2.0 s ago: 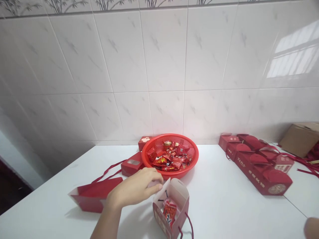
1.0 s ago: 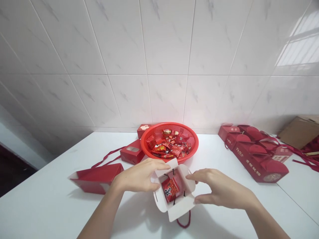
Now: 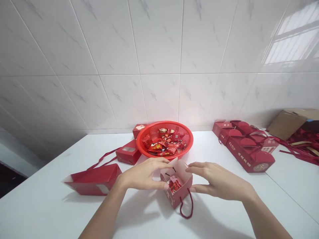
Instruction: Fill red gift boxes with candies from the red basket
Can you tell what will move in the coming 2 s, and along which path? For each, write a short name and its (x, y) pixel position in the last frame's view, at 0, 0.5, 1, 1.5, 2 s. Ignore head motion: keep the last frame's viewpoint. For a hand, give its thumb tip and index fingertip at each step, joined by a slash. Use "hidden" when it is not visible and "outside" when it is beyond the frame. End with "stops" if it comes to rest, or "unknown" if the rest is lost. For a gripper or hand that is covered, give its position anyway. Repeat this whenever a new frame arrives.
small red gift box with cord handles: (176, 185) (177, 184) (177, 184) (181, 185) (185, 188)
left hand: (171, 189)/(176, 172) (172, 186)/(174, 184) (176, 184)/(180, 173) (182, 186)/(180, 180) (188, 187)/(177, 175)
right hand: (189, 188)/(185, 177) (189, 175)/(184, 166) (185, 183)/(185, 185) (196, 190)/(201, 190) (201, 172)/(200, 176)

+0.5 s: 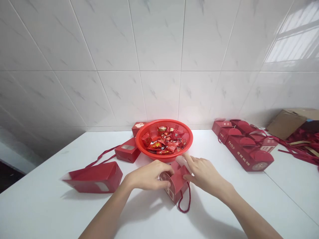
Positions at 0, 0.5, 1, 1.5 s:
small red gift box with cord handles: (176, 183) (176, 183) (181, 184) (184, 187)
left hand: (172, 185)/(174, 182) (175, 182)/(179, 172) (181, 184)/(179, 179) (187, 186)/(176, 174)
right hand: (189, 174)/(183, 165) (185, 182)/(184, 184) (195, 188)/(200, 189) (201, 171)/(199, 175)

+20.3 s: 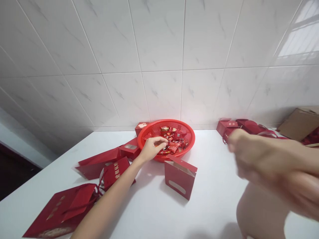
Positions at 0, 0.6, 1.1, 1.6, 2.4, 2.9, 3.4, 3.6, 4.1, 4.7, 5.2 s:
red wrapped candy packet: hidden hidden hidden hidden hidden hidden hidden hidden (177, 129) (189, 125) (187, 125)
left hand: (167, 144)/(168, 144) (165, 147)/(167, 143) (166, 139)/(166, 138) (166, 151)/(168, 143) (167, 134)/(165, 129) (164, 133)/(162, 126) (163, 133)/(162, 129) (163, 131)/(163, 130) (172, 132)/(170, 125) (173, 149)/(176, 149) (167, 135)/(171, 133)
right hand: (252, 159)/(242, 177) (176, 137)/(175, 140) (172, 139)/(172, 136) (178, 132)/(179, 130) (176, 130)/(175, 130) (176, 130)/(175, 129) (176, 129)/(174, 128) (176, 129)/(174, 128) (174, 130)/(173, 130) (185, 124)/(186, 126) (184, 125)/(184, 125)

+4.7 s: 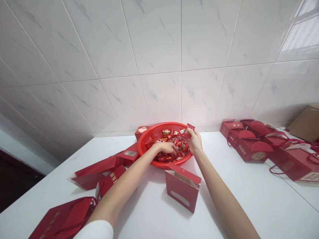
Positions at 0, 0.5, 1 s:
left hand: (175, 155)/(178, 155) (168, 140)/(172, 137) unknown

